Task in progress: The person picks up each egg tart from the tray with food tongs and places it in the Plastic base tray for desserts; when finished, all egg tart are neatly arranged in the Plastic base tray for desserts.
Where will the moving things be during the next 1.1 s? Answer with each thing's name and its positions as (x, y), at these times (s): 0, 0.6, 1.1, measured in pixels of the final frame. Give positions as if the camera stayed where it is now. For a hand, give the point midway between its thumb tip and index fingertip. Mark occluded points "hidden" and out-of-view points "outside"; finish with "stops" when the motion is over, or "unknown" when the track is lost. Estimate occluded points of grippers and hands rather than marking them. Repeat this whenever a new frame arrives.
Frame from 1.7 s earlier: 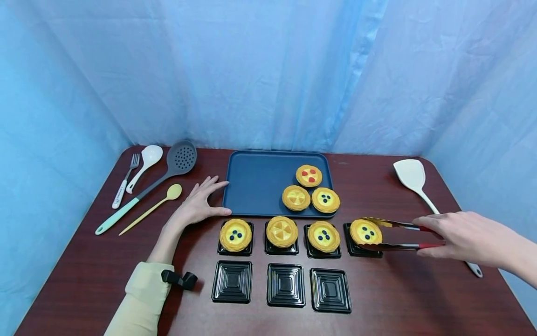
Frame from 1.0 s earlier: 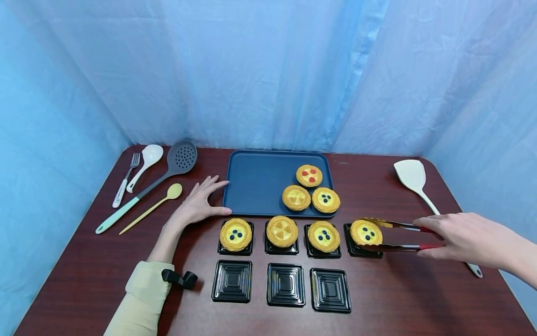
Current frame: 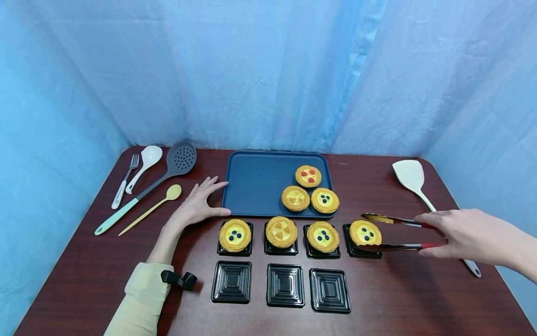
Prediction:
metal food tongs with red handles: (405, 234) (353, 192) (324, 189)
right hand: (417, 237) (364, 196) (336, 191)

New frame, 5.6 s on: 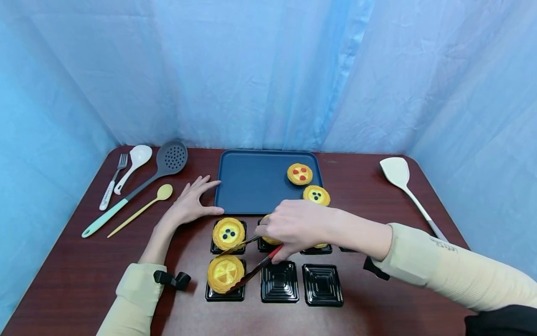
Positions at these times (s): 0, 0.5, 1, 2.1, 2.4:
metal food tongs with red handles: (255, 253) (254, 254) (254, 253) (260, 242) hidden
right hand: (273, 249) (273, 250) (273, 250) (274, 235) unknown

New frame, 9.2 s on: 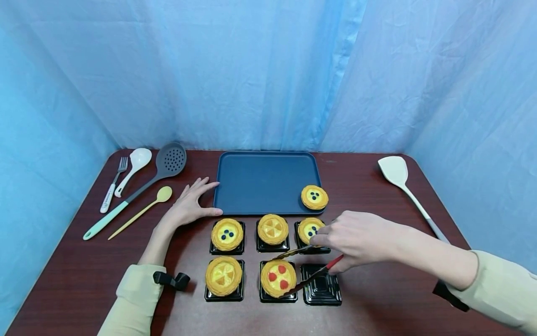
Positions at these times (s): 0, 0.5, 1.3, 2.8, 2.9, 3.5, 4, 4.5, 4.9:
metal food tongs with red handles: (311, 260) (311, 260) (311, 260) (351, 193) (350, 194) stops
right hand: (327, 258) (326, 258) (326, 258) (360, 195) stops

